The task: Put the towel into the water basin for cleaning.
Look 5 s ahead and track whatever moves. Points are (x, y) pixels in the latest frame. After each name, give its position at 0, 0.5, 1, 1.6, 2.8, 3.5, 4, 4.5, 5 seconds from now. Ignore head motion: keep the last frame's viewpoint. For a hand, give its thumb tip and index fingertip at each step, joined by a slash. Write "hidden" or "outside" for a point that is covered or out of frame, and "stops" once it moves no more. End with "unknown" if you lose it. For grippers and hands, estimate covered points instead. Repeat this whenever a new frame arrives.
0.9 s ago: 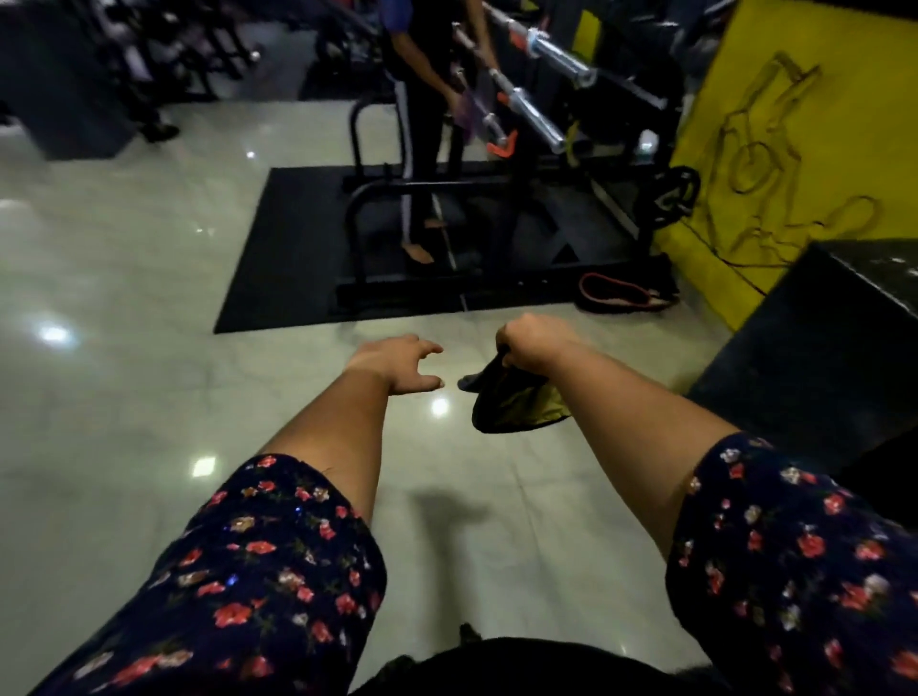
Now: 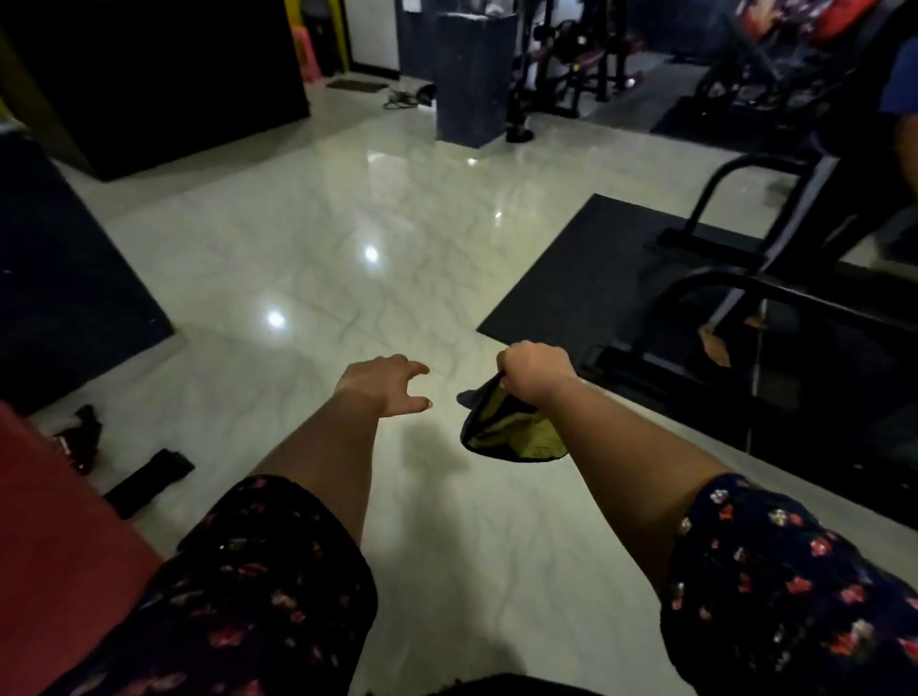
dark grey and yellow towel: (511, 426) (374, 301) (270, 196) (136, 138) outside outside outside outside outside
left hand: (427, 397)/(424, 362) (305, 307)/(296, 285) (201, 216)/(185, 200) (69, 144)/(51, 129) outside outside outside outside outside
right hand: (506, 369)/(505, 369) (363, 253)/(364, 256) (248, 160)/(253, 161) (107, 89)/(112, 94) outside outside outside outside outside

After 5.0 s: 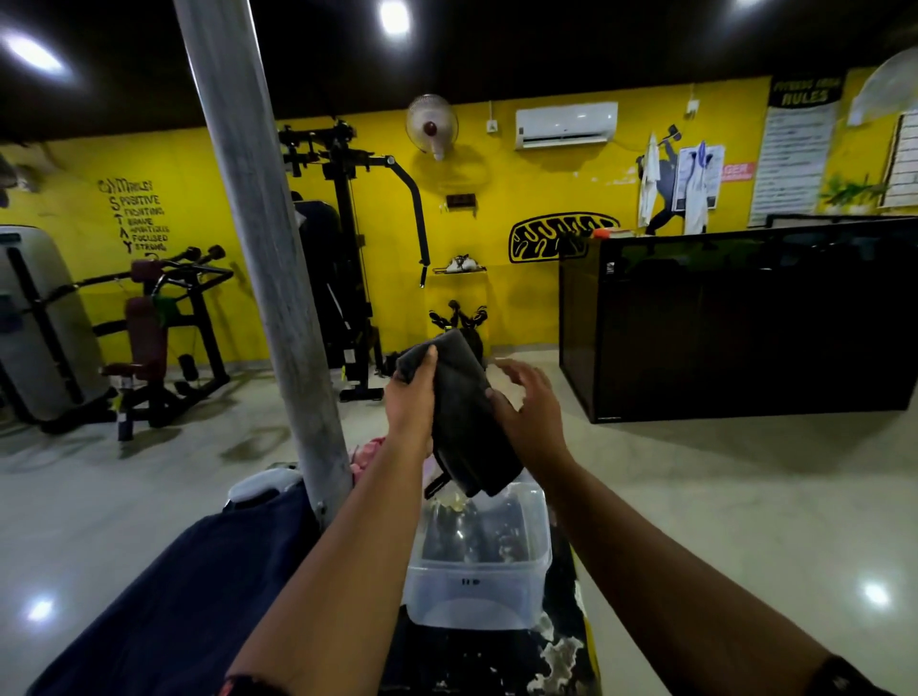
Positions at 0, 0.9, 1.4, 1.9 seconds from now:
dark grey and yellow towel: (463, 413) (479, 484) (483, 534) (478, 545)
left hand: (430, 351)/(429, 364) (444, 484)/(418, 475) (431, 496)/(430, 489) (468, 529)/(460, 510)
right hand: (487, 393)/(501, 366) (504, 462)/(517, 464) (506, 519)/(515, 482) (491, 514)/(493, 509)

